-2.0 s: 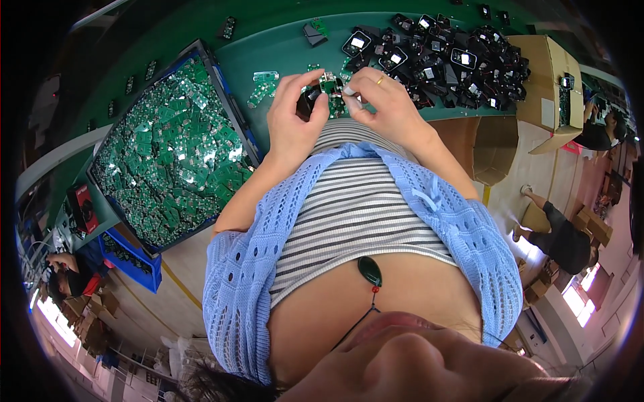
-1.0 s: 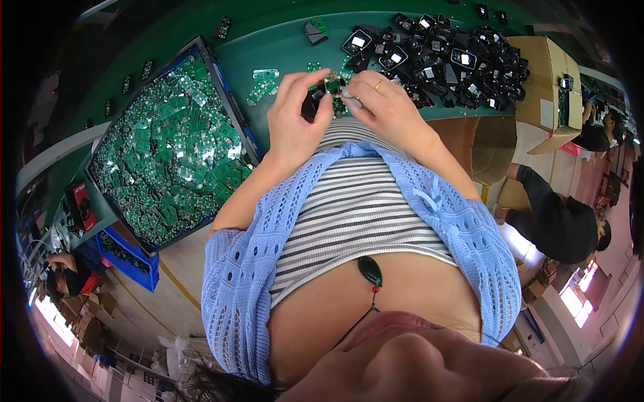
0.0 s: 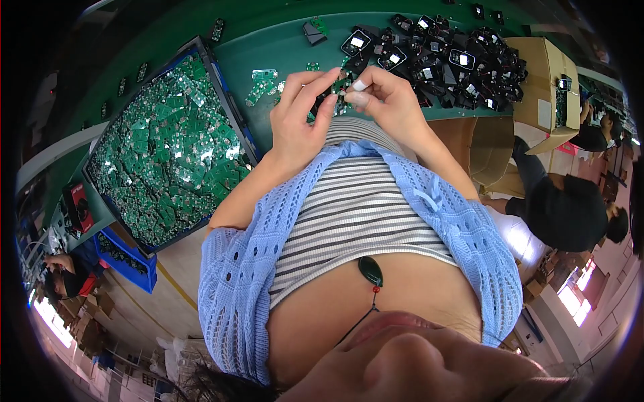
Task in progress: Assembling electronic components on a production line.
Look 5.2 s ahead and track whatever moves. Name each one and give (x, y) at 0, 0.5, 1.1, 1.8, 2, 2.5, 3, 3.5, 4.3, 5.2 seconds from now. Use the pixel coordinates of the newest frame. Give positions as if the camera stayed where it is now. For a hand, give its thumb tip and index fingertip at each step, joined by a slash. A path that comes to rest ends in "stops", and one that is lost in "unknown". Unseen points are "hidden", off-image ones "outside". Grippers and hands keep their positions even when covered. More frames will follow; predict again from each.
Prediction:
black plastic housing: (319, 100) (305, 89) (307, 94) (308, 97) (309, 98) (312, 100) (320, 104) (314, 84) (310, 85) (301, 70)
green circuit board: (340, 86) (324, 79) (327, 81) (328, 83) (328, 83) (331, 84) (340, 89) (327, 67) (319, 101) (302, 69)
left hand: (334, 95)/(336, 71) (316, 87)/(312, 65) (321, 88)/(317, 65) (324, 92)/(320, 66) (325, 92)/(322, 68) (328, 92)/(326, 67) (334, 99)/(338, 78) (328, 96)/(311, 64) (317, 88)/(316, 76) (307, 80)/(303, 70)
right hand: (349, 97)/(357, 91) (341, 84)/(343, 79) (345, 91)/(348, 86) (345, 92)/(350, 86) (345, 93)/(349, 86) (345, 93)/(349, 87) (352, 93)/(365, 89) (337, 89)/(345, 60) (331, 109)/(327, 99) (321, 79)/(320, 70)

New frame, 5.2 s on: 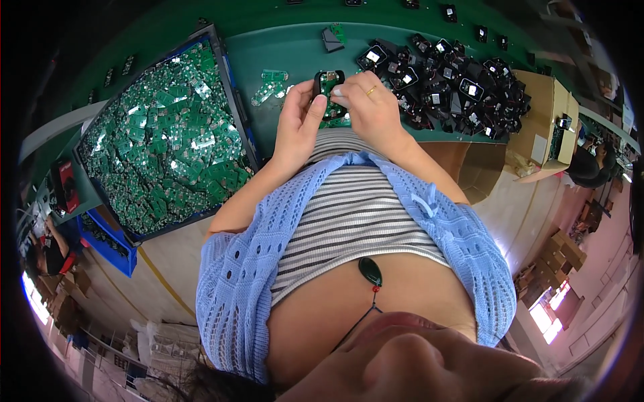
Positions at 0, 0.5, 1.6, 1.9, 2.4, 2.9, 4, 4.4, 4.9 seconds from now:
black plastic housing: (328, 93) (261, 15) stops
green circuit board: (329, 93) (261, 15) stops
black plastic housing: hidden outside (319, 113) (292, 114) (299, 96) (318, 99) (330, 112) (337, 111) (338, 109)
green circuit board: hidden hidden hidden hidden hidden (328, 94) (340, 112) (347, 98) (353, 117)
left hand: (325, 96)/(321, 83) (270, 22)/(270, 23) (312, 109)/(314, 110) (289, 111)/(291, 113) (297, 93)/(295, 94) (313, 90)/(312, 89) (334, 106)/(341, 93) (347, 109)/(353, 102) (349, 103)/(348, 96)
right hand: (338, 97)/(339, 89) (315, 15)/(321, 14) (339, 98)/(339, 95) (338, 88)/(326, 73) (338, 83)/(336, 74) (354, 100)/(356, 83) (359, 108)/(364, 102) (364, 113)/(368, 109) (358, 110)/(367, 100)

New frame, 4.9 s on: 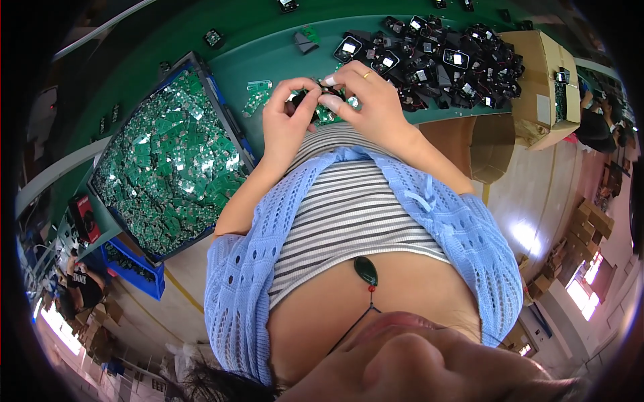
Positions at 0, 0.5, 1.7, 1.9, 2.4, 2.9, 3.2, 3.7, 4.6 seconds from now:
black plastic housing: (305, 100) (302, 102) (298, 109) (299, 110) (302, 106) (303, 97) (307, 85) (306, 93) (303, 90)
green circuit board: (326, 107) (329, 106) (312, 91) (313, 92) (319, 90) (305, 87) (315, 87) (312, 110) (307, 90)
left hand: (319, 93)/(317, 87) (318, 97)/(318, 89) (316, 100)/(312, 77) (316, 100)/(313, 78) (324, 96)/(322, 74) (311, 92)/(304, 72) (317, 95)/(303, 67) (308, 92)/(312, 83) (298, 89)/(298, 73)
right hand: (331, 99)/(336, 87) (333, 93)/(333, 89) (341, 109)/(335, 99) (340, 113)/(336, 105) (334, 103)/(347, 95) (326, 96)/(331, 66) (325, 99)/(329, 73) (329, 113)/(322, 96) (329, 95)/(315, 85)

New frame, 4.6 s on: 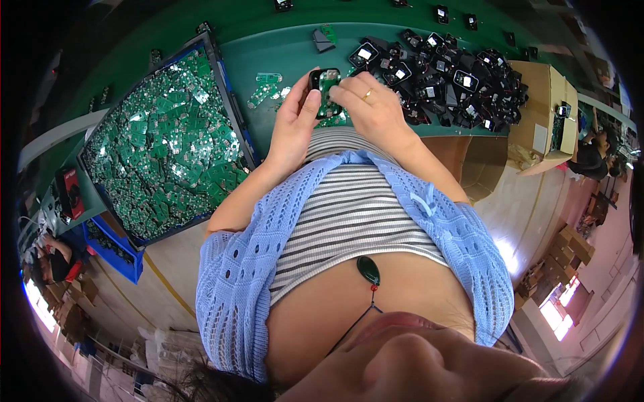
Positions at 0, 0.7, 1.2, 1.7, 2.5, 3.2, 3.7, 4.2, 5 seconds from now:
black plastic housing: (324, 91) (259, 44) (252, 10) (232, 15) stops
green circuit board: (328, 92) (259, 44) (252, 9) (232, 15) stops
black plastic housing: (284, 4) (284, 4) (283, 8) (262, 60) (274, 85) (350, 88) (356, 98) (356, 99) (360, 113)
green circuit board: hidden hidden hidden hidden hidden (407, 89) (388, 91) (372, 92) (375, 118)
left hand: (317, 90)/(317, 73) (276, 52)/(281, 48) (264, 17)/(253, 17) (257, 60)/(254, 51) (276, 79)/(288, 74) (354, 81)/(352, 76) (364, 85)/(359, 79) (362, 88)/(360, 78) (372, 105)/(383, 98)
right hand: (346, 101)/(335, 88) (309, 39)/(309, 32) (283, 15)/(299, 5) (292, 56)/(297, 41) (316, 94)/(313, 90) (416, 105)/(417, 98) (406, 107)/(405, 98) (394, 107)/(394, 98) (384, 114)/(395, 110)

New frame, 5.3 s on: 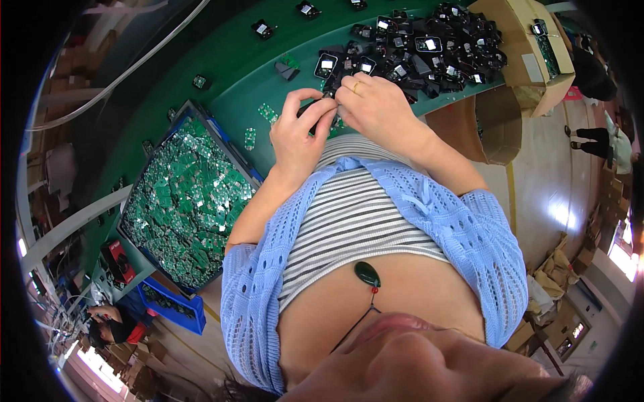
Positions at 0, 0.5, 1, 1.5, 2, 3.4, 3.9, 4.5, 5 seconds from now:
black plastic housing: (314, 111) (305, 108) (294, 114) (298, 113) (295, 112) (289, 97) (279, 101) (236, 94) (230, 65)
green circuit board: (333, 111) (325, 107) (309, 98) (310, 97) (312, 98) (285, 112) (281, 98) (235, 93) (230, 64)
black plastic housing: (262, 29) (262, 29) (262, 29) (262, 29) (262, 29) (262, 29) (262, 29) (262, 29) (251, 40)
left hand: (330, 107)/(332, 100) (328, 108)/(326, 94) (315, 109)/(309, 82) (319, 110)/(311, 82) (319, 109)/(319, 86) (300, 102)/(298, 94) (293, 105)/(294, 91) (245, 90)/(251, 89) (241, 59)/(233, 65)
right hand: (345, 107)/(347, 99) (344, 102)/(345, 95) (340, 108)/(339, 99) (342, 111)/(336, 104) (336, 107)/(342, 101) (319, 116)/(303, 108) (309, 97)/(307, 90) (277, 65)/(276, 57) (251, 53)/(254, 30)

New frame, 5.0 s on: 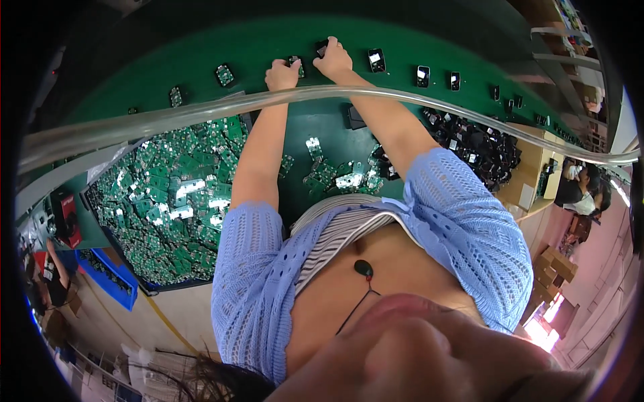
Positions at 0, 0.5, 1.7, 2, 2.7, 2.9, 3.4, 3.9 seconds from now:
black plastic housing: (295, 67) (284, 82) stops
green circuit board: (296, 66) (284, 80) stops
black plastic housing: (324, 49) (292, 170) (373, 261) (374, 268) (392, 287) (392, 287) (412, 321) (417, 321)
green circuit board: hidden hidden (358, 175) (356, 178) (355, 187) (356, 193) (368, 213) (374, 221)
left hand: (301, 62)/(286, 62) (286, 152)/(283, 145) (330, 179)/(326, 170) (332, 178)/(327, 170) (345, 186)/(341, 175) (352, 190)/(347, 179) (363, 203)/(365, 197) (369, 207)/(366, 200)
right hand: (315, 63)/(331, 40) (325, 141)/(310, 129) (377, 183)/(374, 177) (377, 186)/(374, 180) (370, 195)/(373, 187) (369, 198)/(372, 186) (377, 201)/(384, 201) (378, 209)/(382, 205)

